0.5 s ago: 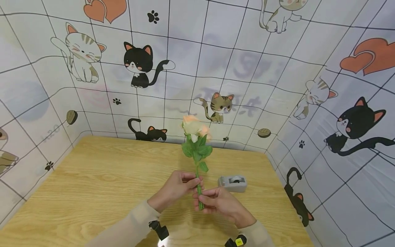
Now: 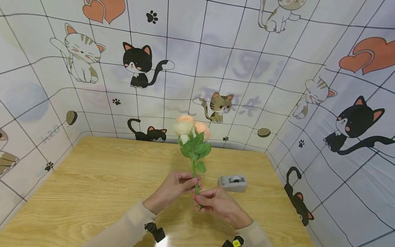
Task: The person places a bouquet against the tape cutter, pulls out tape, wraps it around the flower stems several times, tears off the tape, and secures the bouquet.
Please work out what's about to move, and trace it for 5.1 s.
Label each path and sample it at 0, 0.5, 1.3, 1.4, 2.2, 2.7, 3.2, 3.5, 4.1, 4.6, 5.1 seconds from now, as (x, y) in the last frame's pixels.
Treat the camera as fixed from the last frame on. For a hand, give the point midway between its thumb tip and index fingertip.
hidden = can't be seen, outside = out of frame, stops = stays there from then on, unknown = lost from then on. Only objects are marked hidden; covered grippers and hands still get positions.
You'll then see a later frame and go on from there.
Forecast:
bouquet of peach and white roses: (194, 153) (192, 151) (187, 150) (187, 150) (185, 149) (185, 149) (169, 151) (158, 152) (133, 151) (131, 158) (130, 158)
left hand: (201, 180) (199, 180) (198, 180) (198, 180) (198, 179) (193, 179) (176, 179) (163, 177) (135, 175) (129, 177) (127, 176)
right hand: (196, 200) (194, 199) (194, 196) (194, 196) (190, 195) (189, 197) (200, 194) (209, 190) (227, 182) (232, 182) (234, 184)

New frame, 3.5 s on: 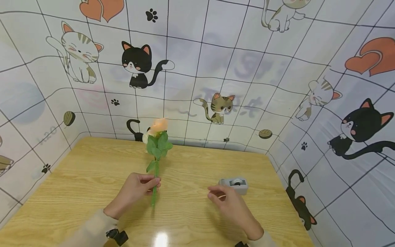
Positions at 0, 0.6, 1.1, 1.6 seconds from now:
bouquet of peach and white roses: (157, 154) (132, 153) (130, 160) (129, 160)
left hand: (162, 180) (134, 178) (128, 179) (126, 178)
right hand: (210, 193) (228, 186) (234, 185) (235, 187)

